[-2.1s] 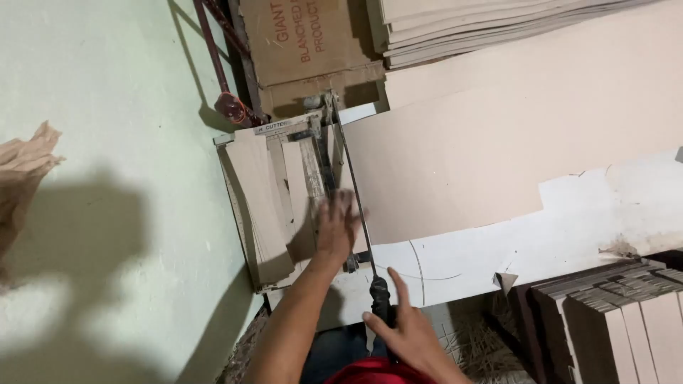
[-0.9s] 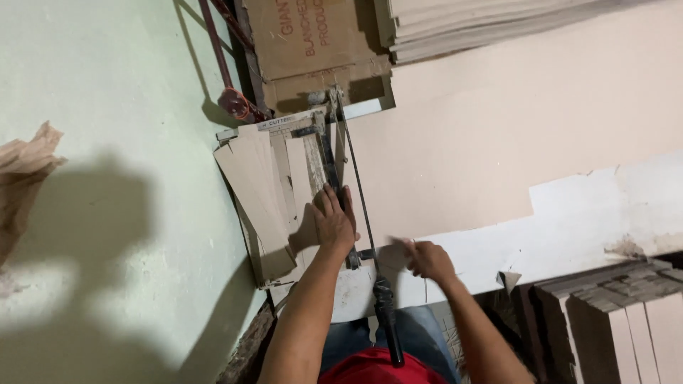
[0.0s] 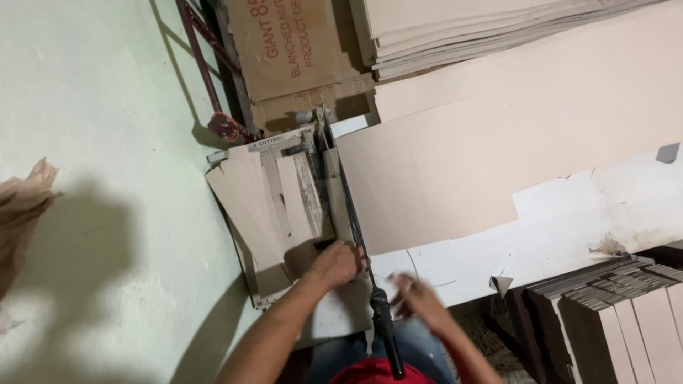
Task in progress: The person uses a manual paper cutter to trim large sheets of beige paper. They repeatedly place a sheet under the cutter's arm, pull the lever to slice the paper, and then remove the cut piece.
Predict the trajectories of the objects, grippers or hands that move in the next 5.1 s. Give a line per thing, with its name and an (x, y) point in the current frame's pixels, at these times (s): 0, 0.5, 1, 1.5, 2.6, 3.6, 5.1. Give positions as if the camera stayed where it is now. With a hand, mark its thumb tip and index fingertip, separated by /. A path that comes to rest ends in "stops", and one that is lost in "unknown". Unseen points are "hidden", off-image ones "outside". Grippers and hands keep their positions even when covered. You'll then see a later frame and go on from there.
beige paper sheet: (425, 178) (429, 192) (411, 178) (407, 186) (419, 184) (405, 190) (397, 190)
beige paper strip: (339, 201) (256, 212) (256, 212) (256, 212) (256, 212) hidden hidden
beige paper strip: hidden hidden hidden hidden (312, 212) (257, 214) hidden
left hand: (352, 248)/(348, 256) (294, 265)/(304, 256) (350, 242)/(332, 207) (345, 248)/(334, 201) (342, 287)/(339, 283) (347, 255)/(331, 220) (351, 251)/(338, 208)
right hand: (398, 281)/(391, 280) (427, 249)/(425, 255) (384, 264)/(386, 267) (361, 325)/(379, 286) (418, 251)/(429, 252) (355, 330)/(378, 281) (402, 249)/(397, 259)

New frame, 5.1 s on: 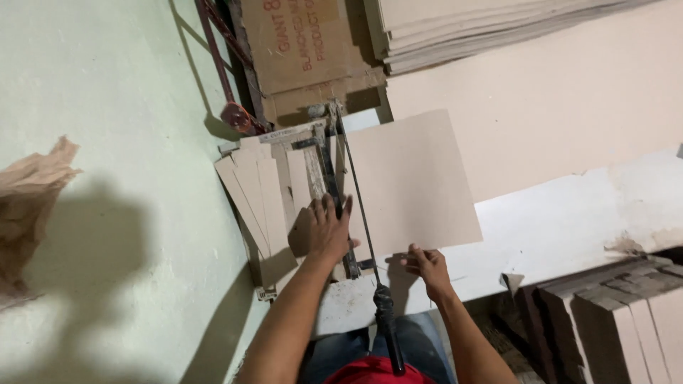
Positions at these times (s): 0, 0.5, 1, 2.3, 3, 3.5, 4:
paper cutter lever with black handle: (381, 290) (379, 288) (377, 277) (380, 295) (376, 270) (383, 291) (383, 291)
beige paper sheet: (406, 185) (402, 185) (410, 185) (398, 190) (401, 182) (401, 182) (388, 197)
beige paper strip: hidden hidden (349, 194) (273, 215) (273, 215) (273, 215) hidden
beige paper strip: hidden hidden hidden hidden (349, 188) (321, 205) (266, 213)
left hand: (359, 244)/(347, 201) (354, 246)/(343, 196) (357, 245)/(345, 196) (367, 242)/(346, 206) (358, 244)/(344, 194) (340, 271)/(348, 271) (344, 246)/(341, 212)
right hand: (411, 244)/(405, 254) (366, 323)/(387, 278) (386, 307)/(386, 273) (416, 239)/(411, 252) (383, 306)/(385, 272) (409, 262)/(418, 258) (415, 250)/(412, 260)

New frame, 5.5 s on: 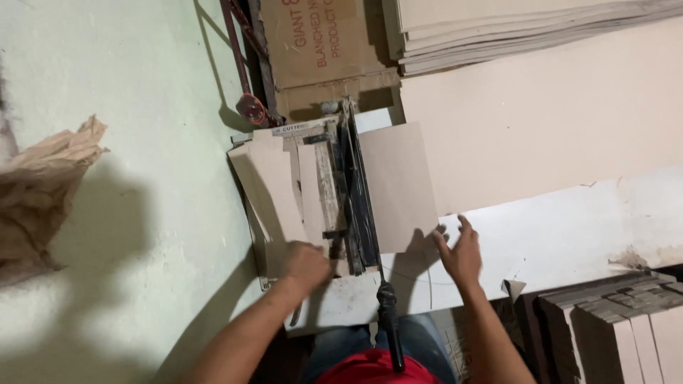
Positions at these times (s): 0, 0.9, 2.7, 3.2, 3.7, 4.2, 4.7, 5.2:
beige paper sheet: (399, 189) (386, 189) (394, 195) (398, 203) (378, 193) (388, 192) (388, 192) (390, 183)
beige paper strip: (280, 197) (274, 181) hidden hidden hidden hidden hidden hidden
beige paper strip: hidden hidden (343, 203) (284, 207) (284, 207) (284, 207) (284, 207) hidden
beige paper strip: hidden hidden hidden hidden hidden (357, 190) (356, 195) (280, 199)
left hand: (317, 265)/(315, 265) (321, 209)/(299, 175) (357, 265)/(355, 267) (328, 260)/(339, 247) (365, 241)/(352, 200) (360, 241)/(353, 193) (370, 251)/(371, 255) (306, 261)/(307, 265)
right hand: (435, 232)/(457, 217) (422, 232)/(425, 214) (412, 243)/(427, 231) (426, 243)/(430, 234) (403, 231)/(408, 226) (377, 295)/(385, 274) (396, 262)/(397, 262) (388, 234)/(413, 217)

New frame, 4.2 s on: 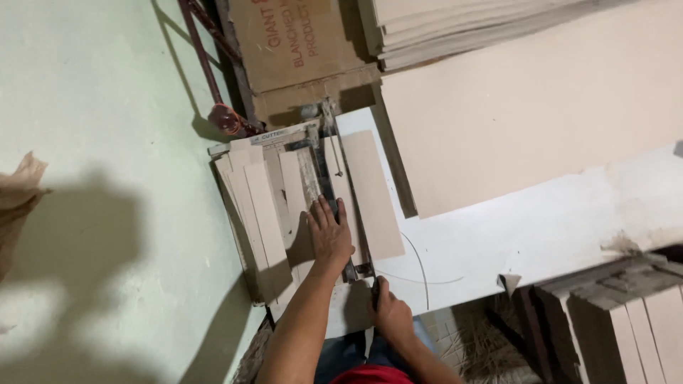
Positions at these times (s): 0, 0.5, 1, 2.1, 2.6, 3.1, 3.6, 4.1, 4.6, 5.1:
paper cutter lever with black handle: (375, 279) (382, 292) stops
beige paper sheet: (374, 195) (374, 195) (379, 183) (376, 182) (375, 183) (373, 186) (375, 181) (376, 213) (356, 193) (358, 194)
beige paper strip: (345, 192) (344, 197) (266, 207) (265, 220) stops
left hand: (352, 245)/(341, 196) (363, 254)/(364, 258) (297, 270)/(299, 273) (324, 278)/(329, 271) (341, 276)/(341, 267) (382, 251)/(380, 232) (381, 251)/(382, 228) (345, 262)/(352, 236) (358, 247)/(345, 208) (349, 245)/(342, 197)
right hand: (373, 298)/(380, 276) (389, 268)/(390, 265) (380, 234)/(405, 216) (373, 231)/(399, 203) (382, 247)/(405, 219) (394, 240)/(403, 233) (387, 234)/(388, 234) (395, 258)/(393, 248) (378, 235)/(377, 228) (368, 320)/(393, 269)

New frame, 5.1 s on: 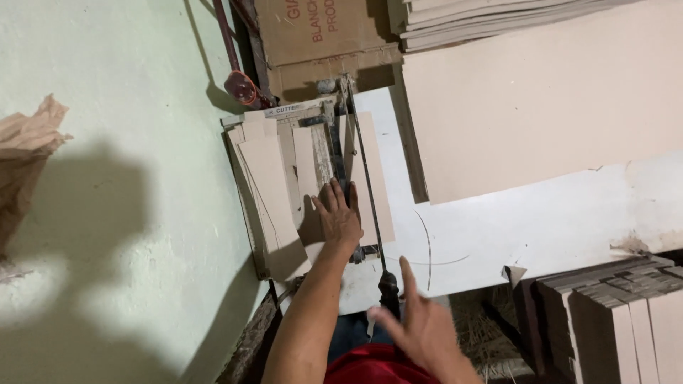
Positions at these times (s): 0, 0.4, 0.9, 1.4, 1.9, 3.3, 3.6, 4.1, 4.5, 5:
paper cutter lever with black handle: (387, 278) (380, 259) (387, 278) (387, 278) (387, 278) (387, 278) (387, 278) (382, 264) (389, 278) (388, 284)
beige paper sheet: (367, 179) (378, 176) (378, 176) (377, 166) (376, 168) (357, 178) (359, 182) (357, 183) (359, 178) (344, 216)
beige paper strip: hidden (355, 172) (358, 180) (356, 171) (337, 204) (273, 195) stops
left hand: (355, 230)/(351, 181) (353, 227)/(352, 183) (356, 222)/(358, 231) (361, 234)/(374, 227) (343, 276)/(336, 281) (355, 214)/(346, 172) (358, 225)/(349, 185) (360, 227)/(351, 178) (362, 228)/(376, 200) (341, 269)/(356, 258)
right hand: (374, 303)/(400, 255) (383, 294)/(392, 261) (402, 256)/(402, 252) (391, 222)/(400, 207) (380, 222)/(401, 214) (376, 227)/(374, 215) (386, 231)/(381, 207) (381, 293)/(390, 260) (378, 313)/(398, 264) (393, 325)/(391, 278)

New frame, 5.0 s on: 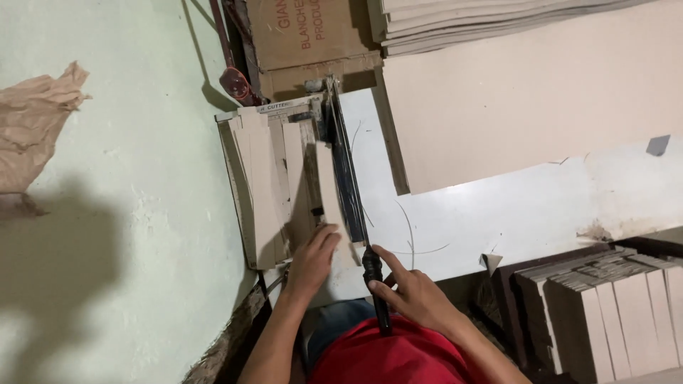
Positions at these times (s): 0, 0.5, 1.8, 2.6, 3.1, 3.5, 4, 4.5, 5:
beige paper sheet: (330, 197) (280, 183) hidden hidden hidden hidden hidden hidden hidden
beige paper sheet: (542, 94) (542, 94) (542, 94) (542, 94) (542, 94) (571, 82) (577, 72) (580, 75) (526, 145)
left hand: (327, 249)/(341, 237) (270, 165)/(249, 144) (361, 198)/(352, 174) (362, 193)/(355, 175) (352, 225)/(345, 204) (427, 181)/(407, 170) (436, 174)/(414, 170) (453, 168)/(449, 177) (326, 216)/(320, 204)
right hand: (373, 285)/(372, 247) (438, 275)/(442, 252) (427, 271)/(412, 251) (474, 168)/(470, 180) (459, 166)/(465, 165) (449, 187)/(461, 163) (446, 186)/(463, 161) (505, 158)/(496, 175) (442, 217)/(437, 239)

